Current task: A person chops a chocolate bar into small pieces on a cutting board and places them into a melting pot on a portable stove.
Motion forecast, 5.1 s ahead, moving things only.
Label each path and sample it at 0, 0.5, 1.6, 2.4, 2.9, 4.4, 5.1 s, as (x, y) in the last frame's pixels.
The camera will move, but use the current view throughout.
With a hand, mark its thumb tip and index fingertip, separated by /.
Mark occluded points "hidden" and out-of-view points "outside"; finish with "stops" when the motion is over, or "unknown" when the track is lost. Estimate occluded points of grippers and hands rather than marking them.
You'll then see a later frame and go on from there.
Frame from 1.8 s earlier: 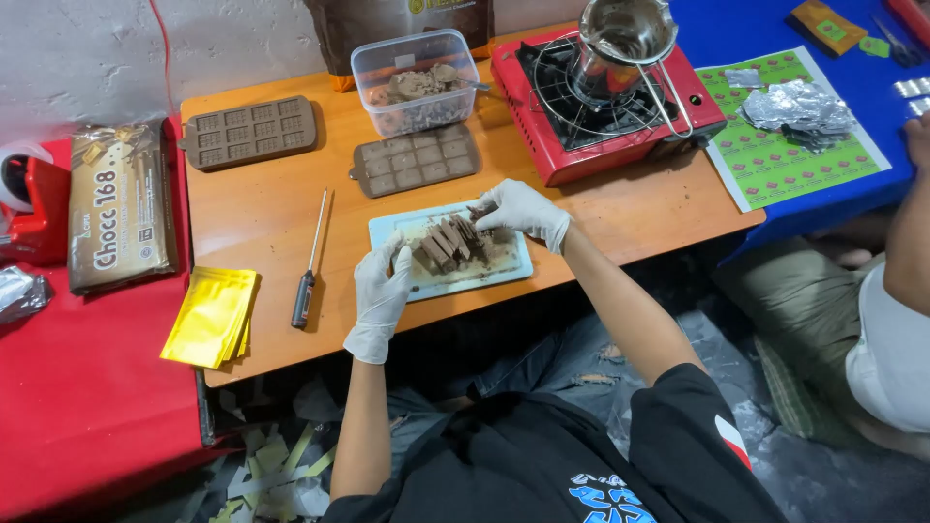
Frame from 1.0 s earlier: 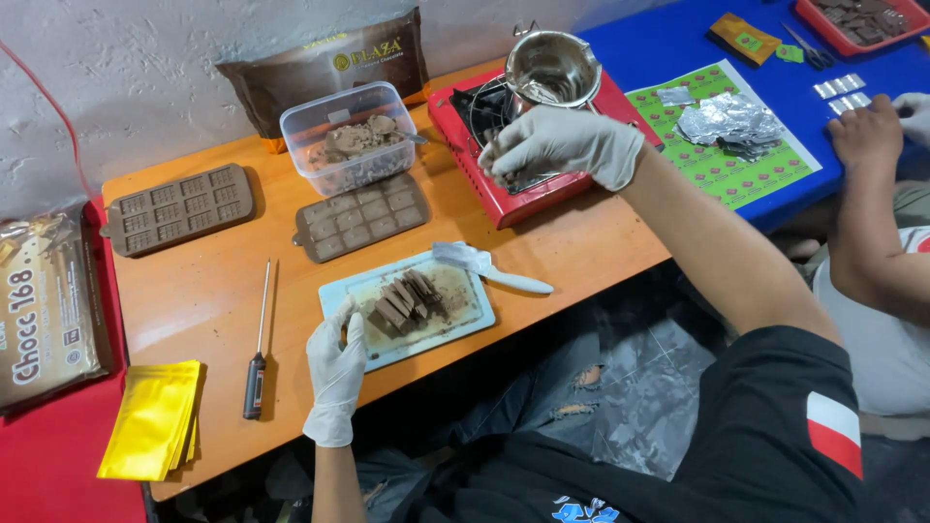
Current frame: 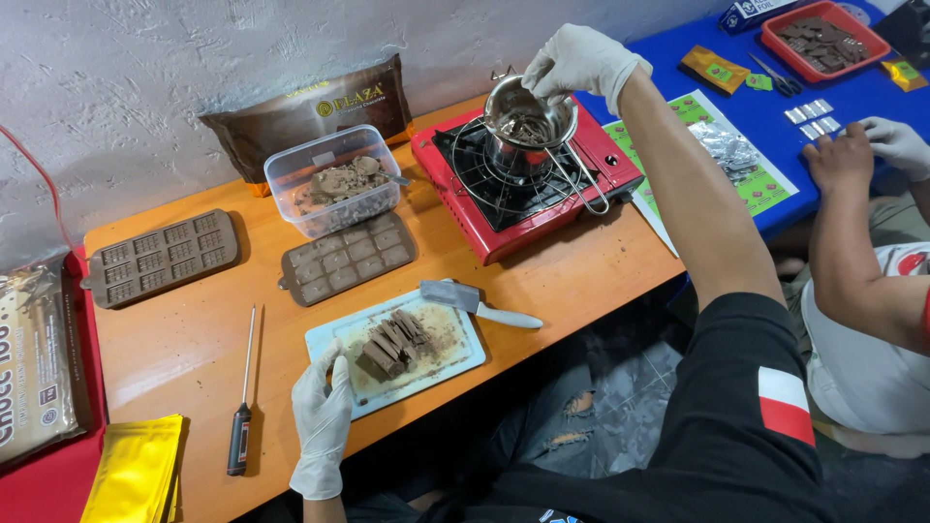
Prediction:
handful of chopped chocolate: (535, 119) (528, 129) (525, 140) (525, 140) (525, 140) hidden hidden
handful of chopped chocolate: hidden hidden (406, 337) (395, 333) (399, 324) (548, 107) (527, 126)
right hand: (542, 95)/(527, 83) (547, 113)/(519, 125) (391, 339)/(416, 331) (396, 351)/(402, 331) (394, 344)/(396, 321) (542, 104)/(537, 90) (549, 87)/(539, 73)

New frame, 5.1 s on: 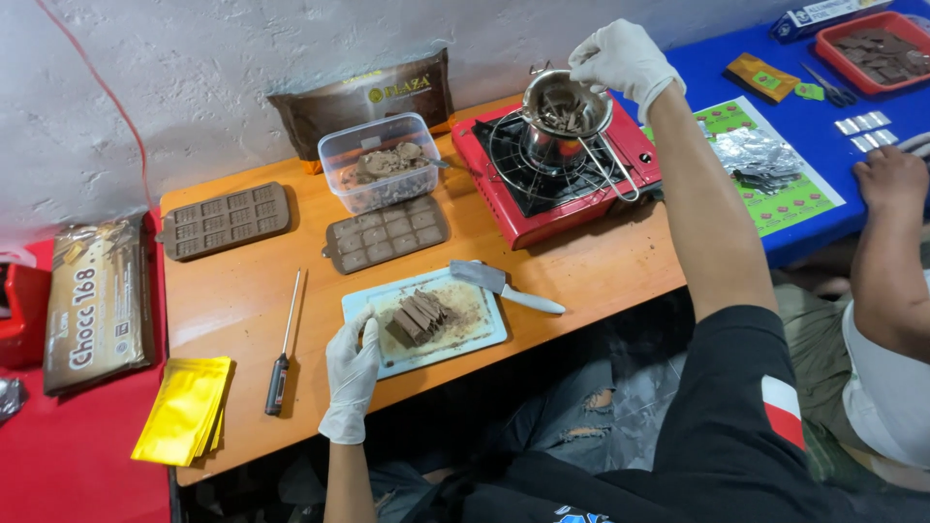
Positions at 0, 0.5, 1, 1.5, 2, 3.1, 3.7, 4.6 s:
handful of chopped chocolate: (429, 308) (429, 308) (420, 308) (428, 306) (427, 306) (505, 206) (582, 94) (570, 112)
right hand: (583, 77)/(574, 64) (438, 274)/(442, 261) (407, 318)/(433, 311) (419, 312)/(423, 297) (418, 316)/(418, 299) (480, 197)/(482, 192) (581, 83)/(574, 79) (553, 107)/(565, 99)

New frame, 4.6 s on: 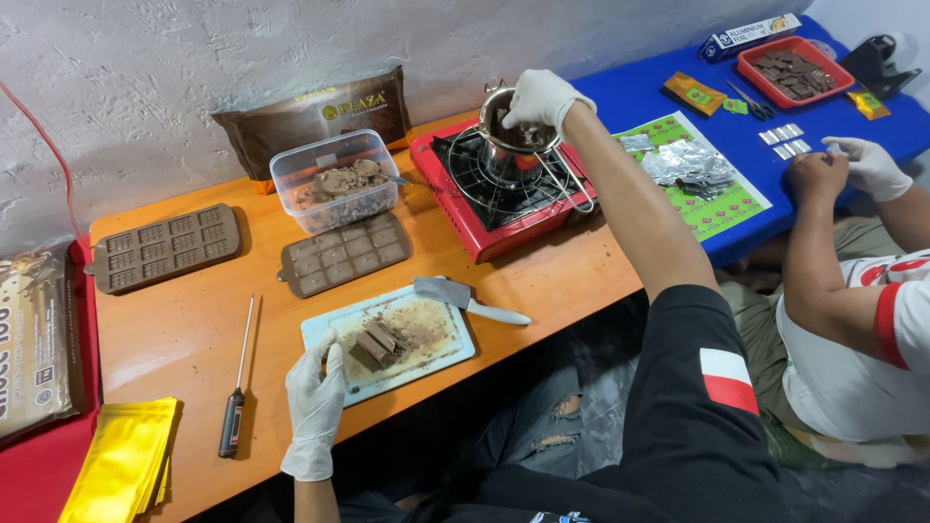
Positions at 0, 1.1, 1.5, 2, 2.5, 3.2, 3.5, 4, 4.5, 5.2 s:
handful of chopped chocolate: hidden hidden hidden hidden (379, 334) (378, 338) (373, 332) (387, 315) (403, 304) (493, 167)
right hand: (508, 124)/(519, 116) (524, 131)/(522, 132) (514, 100)/(506, 93) (394, 318)/(398, 298) (379, 340)/(387, 323) (380, 341)/(385, 331) (380, 341)/(389, 333) (382, 329)/(382, 320) (401, 321)/(399, 309) (484, 156)/(477, 153)

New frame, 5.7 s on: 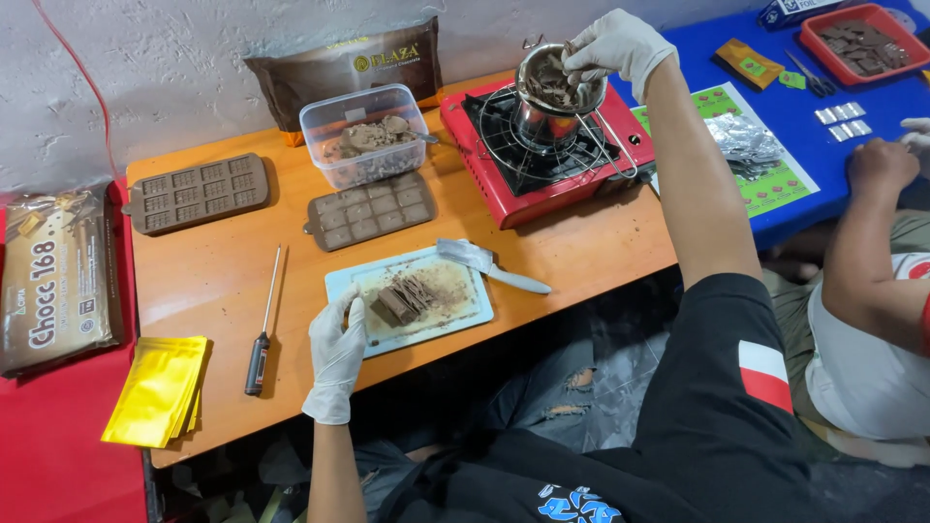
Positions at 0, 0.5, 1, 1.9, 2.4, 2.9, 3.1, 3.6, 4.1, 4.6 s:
handful of chopped chocolate: (578, 78) (579, 81) (555, 99) stops
handful of chopped chocolate: hidden hidden hidden (409, 288) (406, 285) (409, 283) (416, 277) (412, 287) (436, 265) (481, 188)
right hand: (572, 66)/(566, 58) (579, 72)/(566, 61) (588, 58)/(576, 40) (403, 305)/(414, 280) (404, 297)/(407, 280) (410, 289)/(414, 283) (411, 295)/(413, 287) (410, 299)/(409, 289) (424, 275)/(419, 259) (468, 186)/(461, 170)

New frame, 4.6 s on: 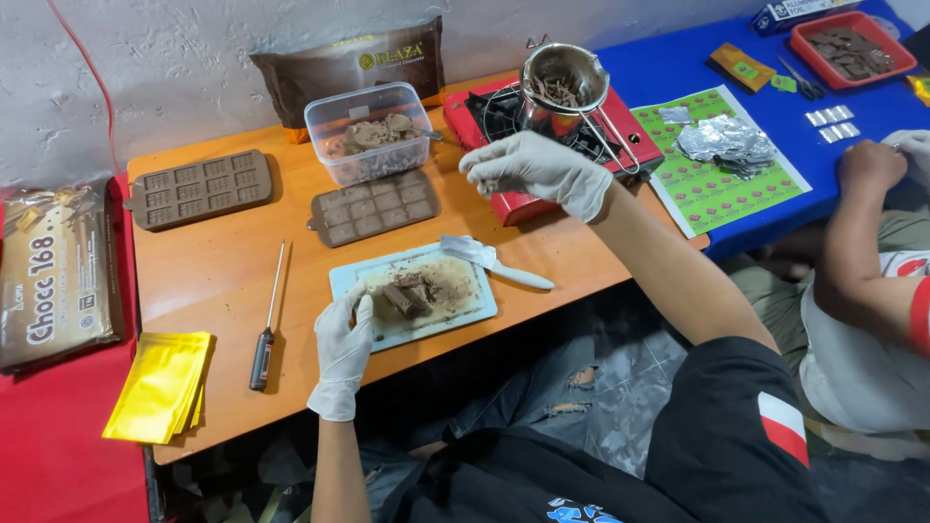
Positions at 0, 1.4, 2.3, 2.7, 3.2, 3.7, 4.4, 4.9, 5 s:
handful of chopped chocolate: (487, 180) (581, 67) (551, 97) (551, 97) (551, 97) (551, 97) (551, 97) hidden hidden
handful of chopped chocolate: hidden (418, 287) (413, 295) (410, 295) (420, 293) (415, 299) (449, 256) (525, 123) (547, 87)
right hand: (475, 177)/(467, 162) (580, 53)/(568, 49) (426, 299)/(408, 270) (414, 283)/(385, 281) (428, 303)/(406, 275) (416, 297)/(415, 303) (445, 264)/(439, 251) (519, 109)/(504, 104) (543, 71)/(529, 67)

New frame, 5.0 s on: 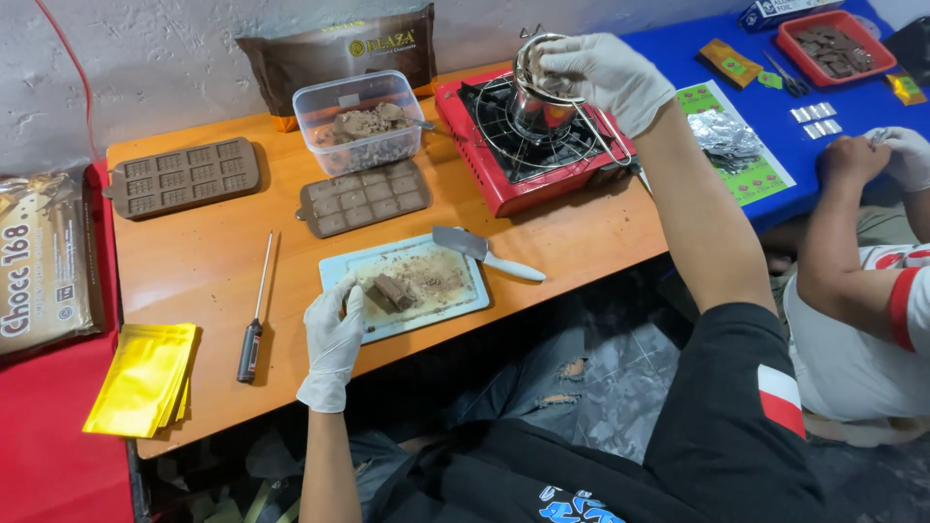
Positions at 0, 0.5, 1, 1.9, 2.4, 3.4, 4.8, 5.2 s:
handful of chopped chocolate: (549, 77) (580, 61) (571, 68) (556, 84) stops
right hand: (546, 61)/(532, 57) (578, 49)/(567, 41) (579, 43)/(565, 35) (566, 47)/(570, 44) (442, 176)/(440, 180) (431, 271)/(427, 270) (435, 294)/(419, 280) (415, 295)/(402, 285)

